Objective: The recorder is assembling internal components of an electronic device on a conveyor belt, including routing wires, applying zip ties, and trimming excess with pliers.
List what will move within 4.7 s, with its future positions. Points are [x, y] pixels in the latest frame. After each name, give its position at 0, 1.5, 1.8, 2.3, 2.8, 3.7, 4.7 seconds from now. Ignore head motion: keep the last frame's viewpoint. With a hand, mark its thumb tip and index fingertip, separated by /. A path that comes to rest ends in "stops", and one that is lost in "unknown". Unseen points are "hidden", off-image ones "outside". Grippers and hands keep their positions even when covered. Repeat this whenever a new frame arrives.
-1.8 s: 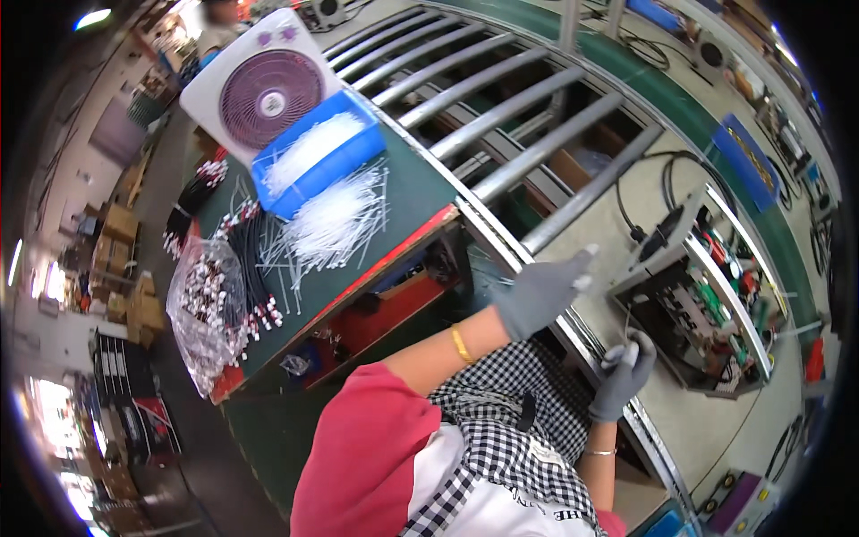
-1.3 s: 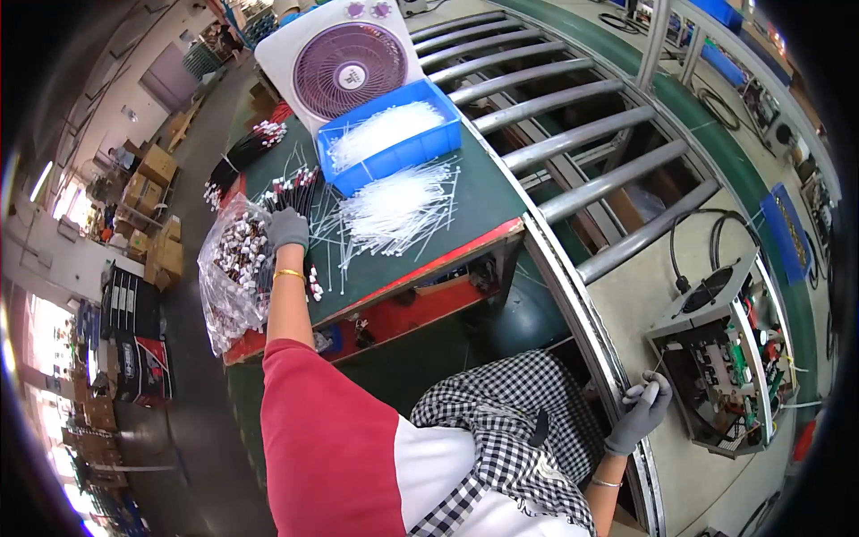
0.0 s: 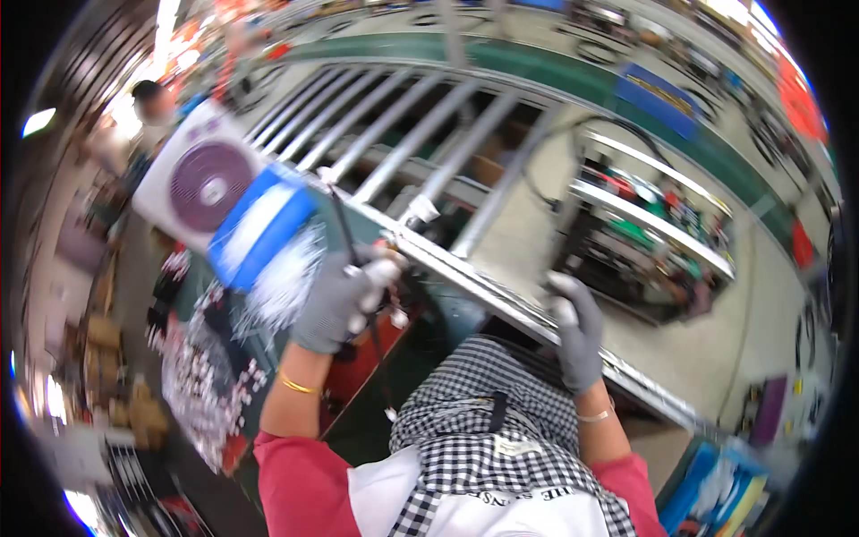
black sleeved cable with white connectors: [362, 289] [658, 307] [655, 311] [653, 314] [603, 314] [611, 312] [620, 308]
twisted multicolored wire with connectors: [393, 285] [682, 269] [678, 270] [677, 273] [684, 294] [685, 288] [686, 285]
left hand: [393, 268]/[399, 269] [645, 298]/[668, 290] [646, 306]/[656, 301] [643, 303]/[654, 298] [624, 332]/[635, 321] [634, 313]/[640, 305] [628, 314]/[629, 296]
right hand: [559, 305]/[550, 287] [685, 292]/[690, 271] [679, 294]/[685, 271] [678, 294]/[683, 262] [653, 343]/[654, 345] [657, 301]/[669, 304] [663, 308]/[664, 311]

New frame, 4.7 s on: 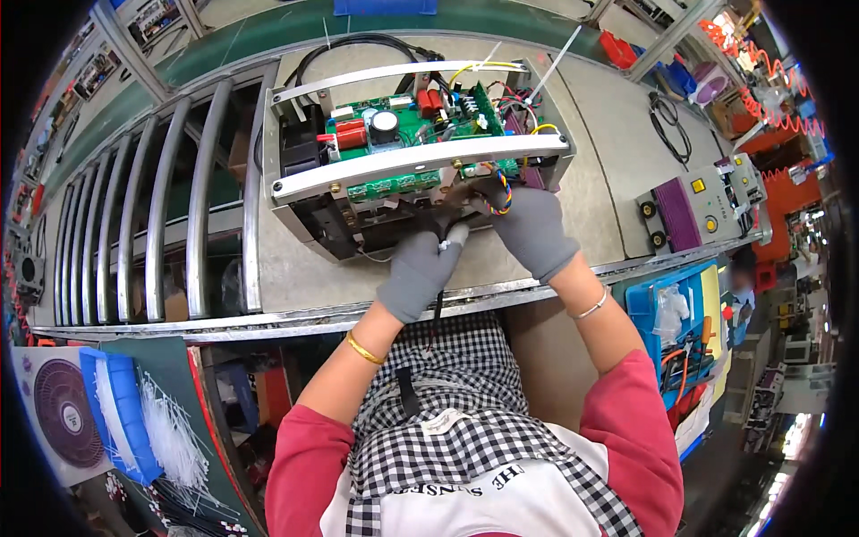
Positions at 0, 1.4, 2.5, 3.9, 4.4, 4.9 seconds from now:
black sleeved cable with white connectors: [444, 235] [484, 217] [485, 192] [490, 202] [487, 239] [482, 254]
left hand: [457, 236]/[447, 214] [481, 233]/[468, 198] [489, 205]/[481, 190] [491, 205]/[484, 186] [448, 264]/[446, 234] [492, 311]/[479, 271]
right hand: [492, 206]/[496, 208] [622, 227]/[599, 207] [509, 168]/[524, 171] [517, 200]/[503, 168] [476, 305]/[473, 290] [453, 285]/[444, 261]

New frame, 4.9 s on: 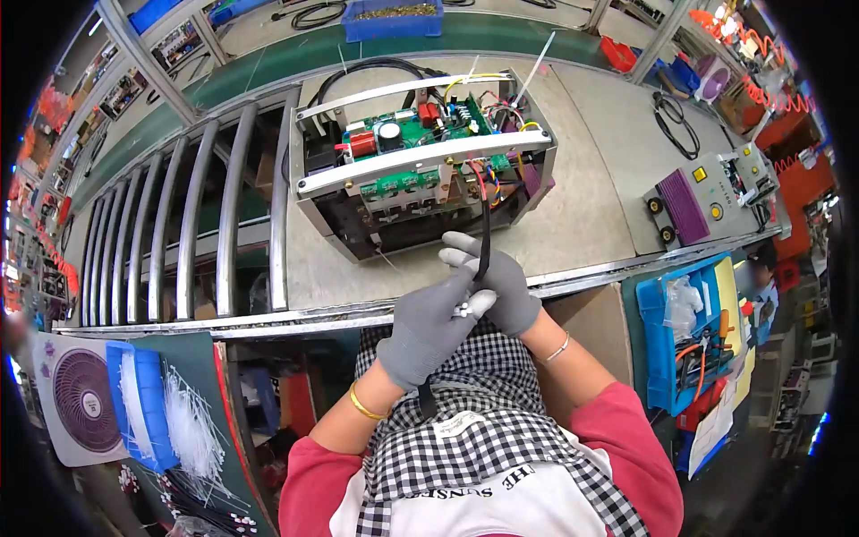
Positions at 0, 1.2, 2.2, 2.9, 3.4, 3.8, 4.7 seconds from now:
black sleeved cable with white connectors: [485, 248] [454, 241] [451, 209] [459, 188] hidden hidden hidden
white zip tie: hidden hidden hidden hidden [437, 215] [450, 238] [489, 206]
left hand: [494, 299]/[481, 263] [441, 280]/[446, 264] [444, 230]/[437, 203] [452, 168]/[429, 143] [455, 203]/[415, 129] [456, 216]/[430, 159] [437, 200]/[427, 176]
right hand: [461, 280]/[452, 258] [454, 245]/[434, 243] [459, 203]/[462, 192] [456, 203]/[463, 201] [458, 238]/[462, 200] [467, 248]/[468, 228] [511, 240]/[518, 231]

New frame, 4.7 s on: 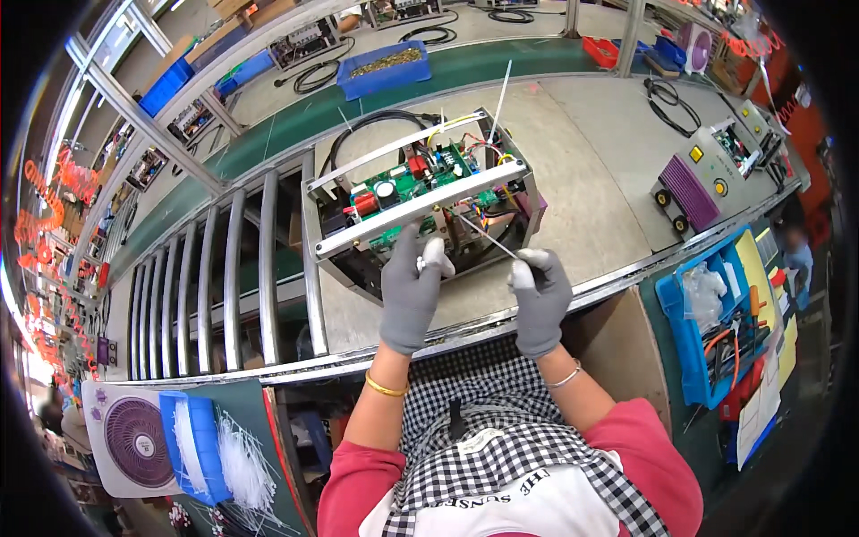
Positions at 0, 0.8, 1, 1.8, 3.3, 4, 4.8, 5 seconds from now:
white zip tie: [489, 238] [466, 227] [456, 229] [449, 238] [443, 237] [442, 239] [421, 238] [447, 255]
left hand: [438, 242]/[428, 222] [438, 223]/[454, 240] [434, 216]/[450, 230] [444, 235]/[446, 221] [442, 236]/[444, 217] [445, 230]/[392, 192] [436, 234]/[412, 190] [436, 243]/[411, 188]
right hand: [514, 266]/[519, 256] [484, 243]/[487, 233] [479, 241]/[482, 230] [473, 243]/[475, 230] [464, 239]/[470, 230] [471, 256]/[471, 249] [451, 244]/[447, 240] [490, 239]/[500, 224]

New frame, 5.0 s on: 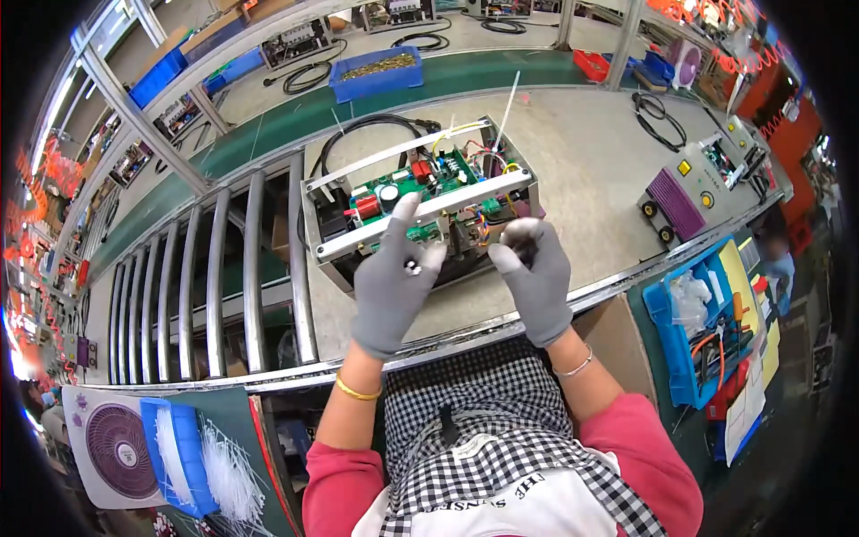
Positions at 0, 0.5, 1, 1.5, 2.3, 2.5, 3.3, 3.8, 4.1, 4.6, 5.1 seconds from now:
white zip tie: hidden hidden hidden [467, 176] [490, 146] [482, 147] [475, 174] [482, 166] [482, 173] [479, 171] [484, 178]
left hand: [437, 249]/[414, 193] [480, 210]/[484, 167] [472, 204]/[498, 162] [476, 203]/[487, 153] [478, 176]/[472, 151] [484, 171]/[477, 154] [483, 178]/[472, 172] [480, 184]/[478, 174] [480, 181]/[478, 169] [474, 185]/[474, 173] [473, 185]/[476, 176]
right hand: [492, 246]/[501, 231] [498, 216]/[497, 226] [491, 205]/[500, 208] [476, 186]/[479, 168] [507, 121]/[504, 131] [491, 129]/[490, 137] [492, 228]/[485, 239] [499, 178]/[495, 169] [491, 188]/[487, 161] [495, 178]/[486, 157] [502, 196]/[498, 188]

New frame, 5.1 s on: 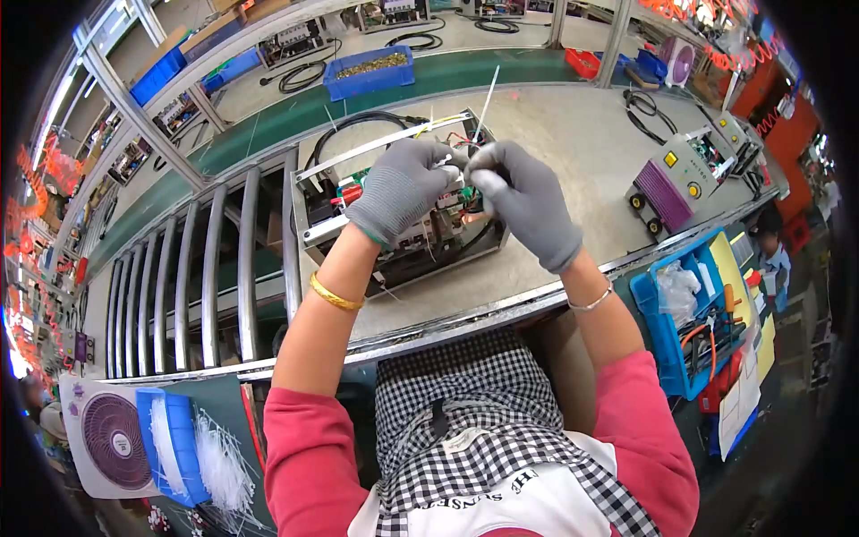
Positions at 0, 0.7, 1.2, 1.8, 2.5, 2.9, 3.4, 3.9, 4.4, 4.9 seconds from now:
white zip tie: [463, 166] [472, 200] stops
white zip tie: hidden [435, 278] [443, 304] [464, 234] [463, 234] [455, 238] [453, 245] [451, 258] [445, 273] [441, 267]
left hand: [454, 174]/[457, 166] [451, 269]/[442, 224] [455, 301]/[428, 265] [451, 254]/[449, 265] [449, 252]/[448, 263] [449, 256]/[448, 266] [435, 250]/[439, 257] [444, 262]/[442, 262] [437, 266]/[444, 273] [431, 256]/[440, 264]
right hand: [480, 183]/[476, 176] [474, 266]/[473, 250] [453, 305]/[450, 293] [486, 227]/[489, 221] [477, 230]/[481, 222] [471, 235]/[473, 225] [462, 235]/[465, 225] [459, 243]/[462, 232] [456, 257]/[457, 244] [458, 262]/[457, 249]

